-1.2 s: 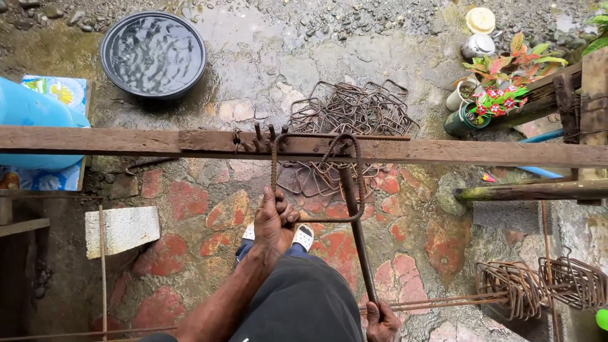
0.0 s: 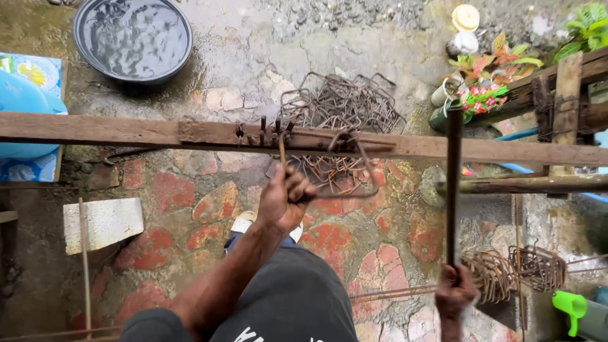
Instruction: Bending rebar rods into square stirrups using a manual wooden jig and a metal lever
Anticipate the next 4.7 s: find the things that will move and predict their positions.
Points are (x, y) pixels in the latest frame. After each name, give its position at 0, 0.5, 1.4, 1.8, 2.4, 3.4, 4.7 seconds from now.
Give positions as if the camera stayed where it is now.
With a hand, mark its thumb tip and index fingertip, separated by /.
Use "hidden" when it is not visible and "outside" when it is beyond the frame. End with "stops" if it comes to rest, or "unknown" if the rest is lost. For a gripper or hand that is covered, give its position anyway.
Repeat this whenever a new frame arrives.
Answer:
square rebar stirrup: (329, 165) (317, 176) (308, 175) (309, 175) (321, 172) (312, 174) (317, 175)
long metal pipe lever: (453, 199) (465, 168) (454, 222) (497, 253) (466, 225) (486, 149) (470, 147)
left hand: (276, 169)/(288, 177) (275, 180)/(284, 192) (274, 181)/(283, 194) (275, 181)/(283, 194) (278, 179)/(287, 192) (275, 178)/(284, 188) (276, 177)/(284, 187)
right hand: (447, 267)/(445, 266) (532, 241)/(536, 218) (511, 275)/(524, 254) (510, 287)/(530, 274) (476, 242)/(477, 235) (493, 155)/(497, 144) (480, 147)/(478, 141)

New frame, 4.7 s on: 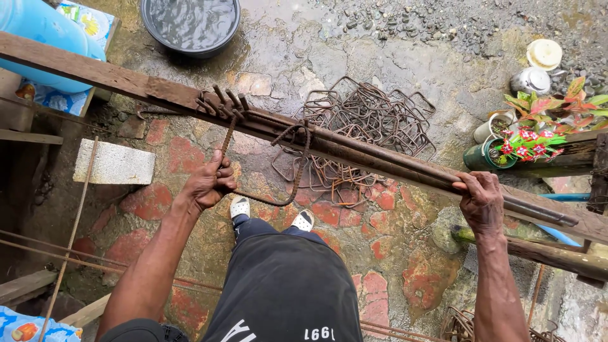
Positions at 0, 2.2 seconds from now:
square rebar stirrup: (266, 161) (250, 158)
long metal pipe lever: (447, 179) (434, 239)
right hand: (457, 181)/(458, 174) (454, 341)/(465, 341)

